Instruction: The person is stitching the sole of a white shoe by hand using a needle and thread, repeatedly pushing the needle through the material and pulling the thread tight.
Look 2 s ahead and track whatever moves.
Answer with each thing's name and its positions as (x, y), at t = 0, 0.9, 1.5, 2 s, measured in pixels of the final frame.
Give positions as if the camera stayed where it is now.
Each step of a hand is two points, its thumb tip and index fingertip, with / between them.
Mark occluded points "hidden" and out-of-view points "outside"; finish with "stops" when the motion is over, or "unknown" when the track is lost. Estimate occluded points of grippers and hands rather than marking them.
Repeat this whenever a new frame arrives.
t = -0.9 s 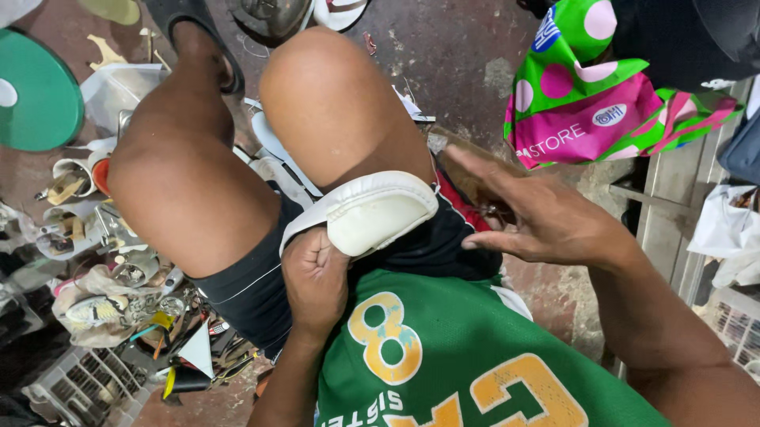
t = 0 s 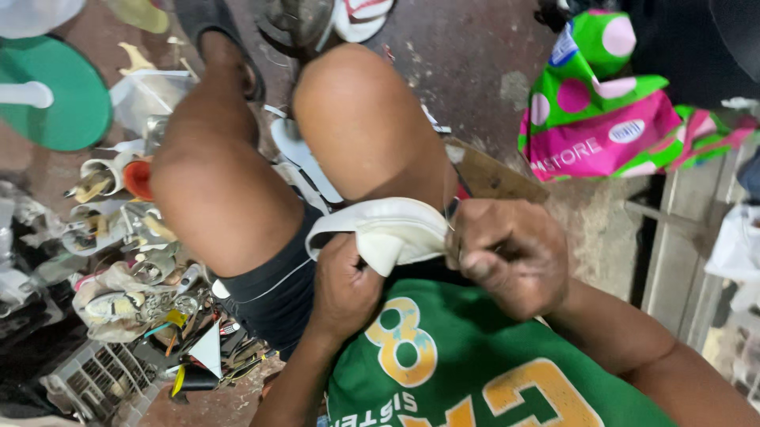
white shoe with tan sole: (382, 231) (367, 240) (341, 236) (347, 228)
needle and white thread: (452, 225) (441, 238) (421, 218) (429, 212)
left hand: (391, 247)/(398, 230) (342, 283)/(370, 196) (317, 294)/(346, 198) (337, 282)/(352, 196)
right hand: (470, 259)/(478, 259) (488, 215)/(457, 221) (400, 294)/(356, 278) (420, 291)/(369, 268)

